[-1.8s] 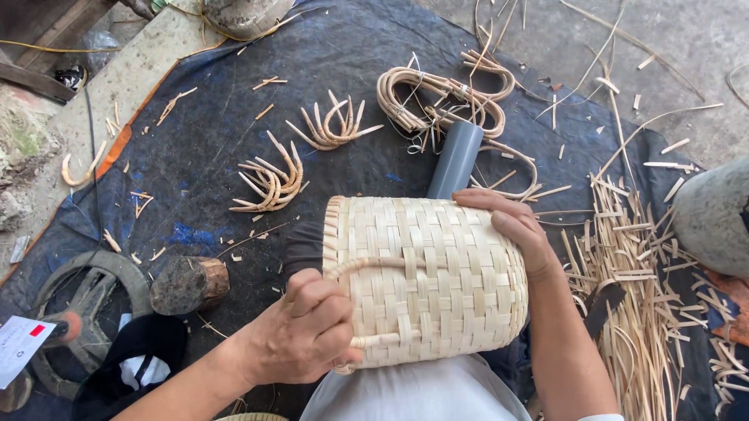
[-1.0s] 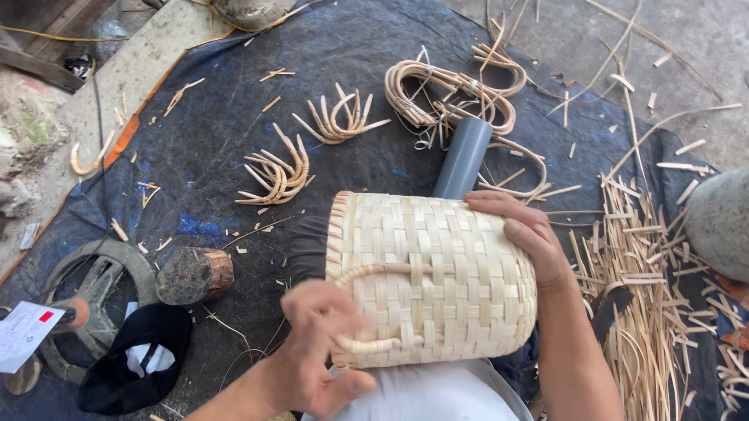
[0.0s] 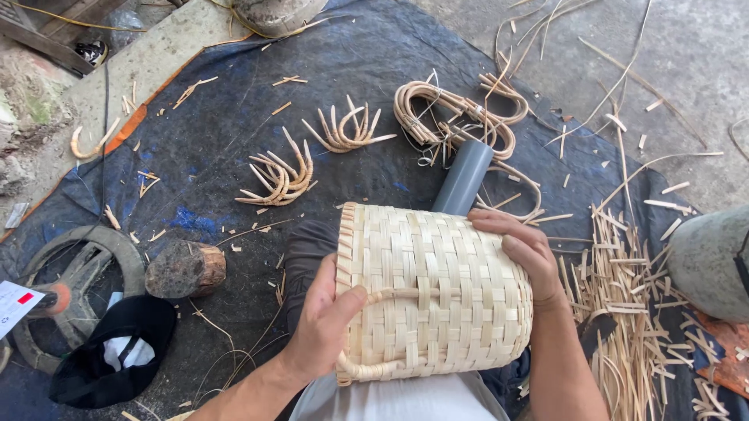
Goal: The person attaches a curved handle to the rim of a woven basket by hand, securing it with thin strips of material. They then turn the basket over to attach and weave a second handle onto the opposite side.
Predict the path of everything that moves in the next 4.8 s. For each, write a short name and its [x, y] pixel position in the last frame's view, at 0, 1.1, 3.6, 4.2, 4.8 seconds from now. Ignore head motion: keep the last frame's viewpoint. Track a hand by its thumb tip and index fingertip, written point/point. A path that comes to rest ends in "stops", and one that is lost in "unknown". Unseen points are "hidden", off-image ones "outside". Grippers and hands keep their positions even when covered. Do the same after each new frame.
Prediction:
woven bamboo basket with handles: [433, 292] [411, 237] outside hidden hidden
left hand: [361, 291]/[373, 254] [407, 306]/[395, 255] [488, 223]/[482, 219] [218, 388]/[172, 368] outside
right hand: [508, 249]/[477, 228] [518, 226]/[491, 216] outside unknown

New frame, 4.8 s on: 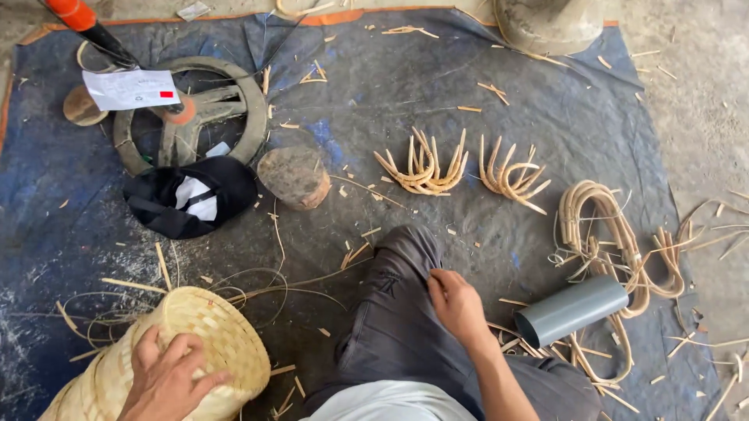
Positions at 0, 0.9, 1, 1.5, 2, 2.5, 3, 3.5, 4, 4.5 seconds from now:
woven bamboo basket: [208, 347] [264, 293] [265, 298] [265, 286] [290, 268] [288, 258] [287, 258] [297, 260] [313, 264] [438, 293]
stack of nested woven baskets: [105, 388] [163, 393] [162, 400] [154, 403] [176, 333] [215, 272] [217, 268] [275, 316] [276, 396] outside
curved rattan handle: hidden hidden hidden hidden hidden hidden hidden [581, 317] [587, 343] [643, 385]
curved rattan handle: hidden hidden hidden hidden hidden hidden hidden [543, 305] [558, 335] [569, 356]
left hand: [227, 371]/[206, 358] [249, 307]/[212, 275] [250, 308]/[212, 276] [260, 298]/[230, 271] [293, 302]/[269, 254] [299, 281]/[300, 272] [295, 282]/[283, 278] [319, 277]/[296, 250] [326, 249]/[283, 227] [375, 200]/[327, 189]
right hand: [434, 283]/[434, 273] [310, 320]/[306, 317] [312, 319]/[306, 316] [310, 312]/[306, 310] [358, 240]/[360, 231] [409, 182]/[403, 170] [425, 183]/[419, 172] [543, 315]/[543, 312] [567, 340]/[576, 341] [606, 396]/[633, 398]

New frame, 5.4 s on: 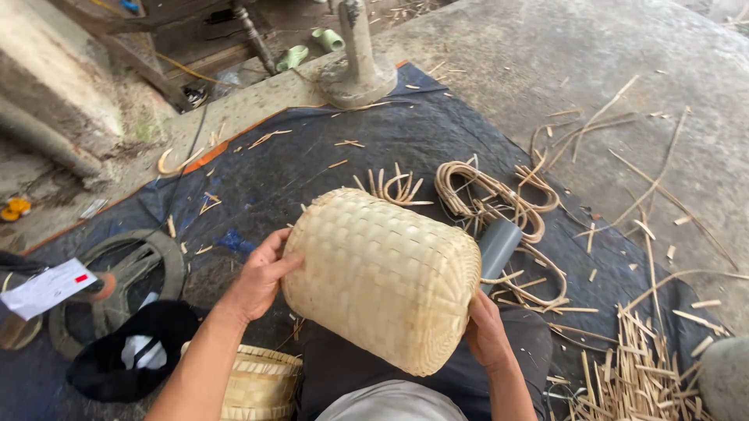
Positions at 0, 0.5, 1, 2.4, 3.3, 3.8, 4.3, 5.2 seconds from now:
woven bamboo basket: [380, 278] [358, 284] [383, 324] [409, 348] [410, 345] [410, 347] [419, 349] [425, 344]
curved rattan handle: [477, 302] [477, 298] [569, 274] [430, 262] [445, 226] [431, 257] [435, 260] [440, 254]
left hand: [297, 251]/[304, 235] [291, 244]/[293, 238] [362, 262]/[368, 250] [407, 307]/[411, 258] [414, 318]/[410, 261] [417, 320]/[411, 261] [433, 306]/[434, 251] [429, 259]/[438, 245]
right hand: [470, 293]/[452, 281] [493, 311]/[484, 292] [572, 271]/[568, 246] [436, 268]/[429, 249] [452, 230]/[449, 210] [442, 259]/[442, 241] [441, 272]/[442, 255] [463, 330]/[467, 258]

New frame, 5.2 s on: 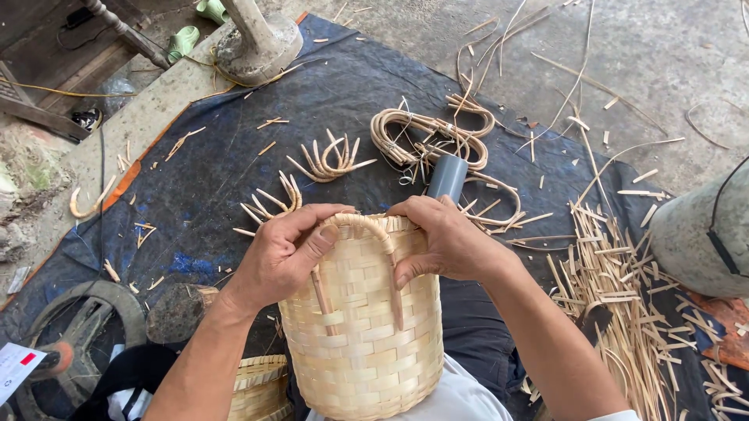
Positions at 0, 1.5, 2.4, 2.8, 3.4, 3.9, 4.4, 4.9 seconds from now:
woven bamboo basket: [363, 318] [372, 320] [375, 304] [369, 300] [392, 301] [395, 303] [399, 291] [415, 299]
curved rattan handle: [355, 221] [355, 222] [380, 231] [335, 212] [291, 330] [301, 339] [303, 318] [315, 306]
left hand: [338, 233]/[349, 214] [334, 217]/[369, 227] [366, 223]/[381, 226] [311, 208]/[322, 233] [292, 323]/[287, 288] [318, 325]/[322, 299] [340, 360]/[324, 280] [364, 360]/[330, 327]
right hand: [399, 290]/[390, 214] [369, 230]/[380, 214] [394, 245]/[405, 227] [423, 241]/[421, 212] [435, 259]/[419, 235] [454, 266]/[433, 244] [467, 251]/[437, 235] [486, 227]/[451, 217]

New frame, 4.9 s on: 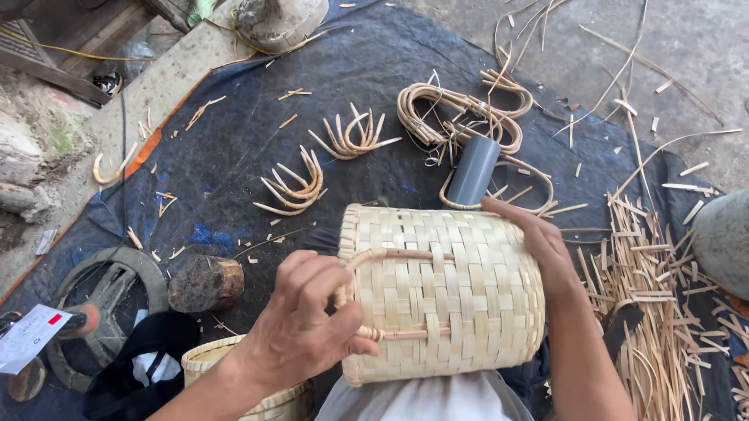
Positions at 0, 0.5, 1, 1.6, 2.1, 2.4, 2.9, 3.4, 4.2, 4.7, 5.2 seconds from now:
woven bamboo basket: [442, 294] [433, 289] [433, 286] [432, 281] [432, 283] [428, 283] [428, 281] [422, 277] [325, 310] [334, 306] [331, 305]
curved rattan handle: [339, 295] [347, 295] [346, 293] [353, 297] [344, 320] [342, 319] [348, 310] [338, 308] [313, 212] [341, 227] [337, 231]
left hand: [385, 355]/[353, 318] [381, 360]/[361, 341] [391, 357]/[366, 342] [396, 369]/[381, 346] [366, 303]/[358, 300] [363, 299]/[359, 299] [361, 288]/[365, 285] [342, 299]/[332, 258] [308, 233]/[325, 204] [332, 251]/[321, 201] [331, 249]/[323, 209]
right hand: [528, 223]/[488, 206] [510, 249]/[483, 212] [507, 249]/[481, 215] [512, 260]/[485, 222] [504, 281]/[485, 236] [500, 280]/[481, 238] [499, 276]/[482, 236] [499, 279]/[489, 238] [453, 234]/[445, 199] [362, 234]/[352, 196] [360, 235]/[351, 205]

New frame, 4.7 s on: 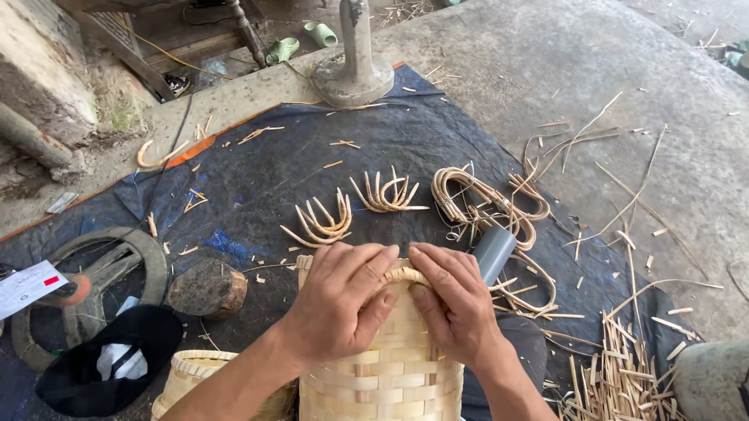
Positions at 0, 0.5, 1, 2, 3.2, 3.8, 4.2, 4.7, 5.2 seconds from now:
woven bamboo basket: [380, 349] [377, 346] [368, 353] [363, 311] [356, 324] [402, 327] [409, 325] stops
curved rattan handle: [401, 276] [397, 278] [387, 257] [294, 286] [247, 361] [308, 416] [315, 414] stops
left hand: [390, 295]/[392, 249] [388, 293]/[391, 256] [375, 276]/[371, 242] [292, 302]/[300, 286] [265, 299]/[290, 284] [343, 357]/[353, 313] [357, 349]/[363, 301] [356, 344]/[369, 306] [354, 340]/[370, 305]
right hand: [415, 286]/[416, 250] [412, 287]/[414, 258] [418, 276]/[422, 236] [432, 291]/[431, 267] [414, 330]/[423, 286] [389, 360]/[400, 296] [387, 358]/[406, 295] [390, 360]/[407, 294] [408, 418]/[393, 363]

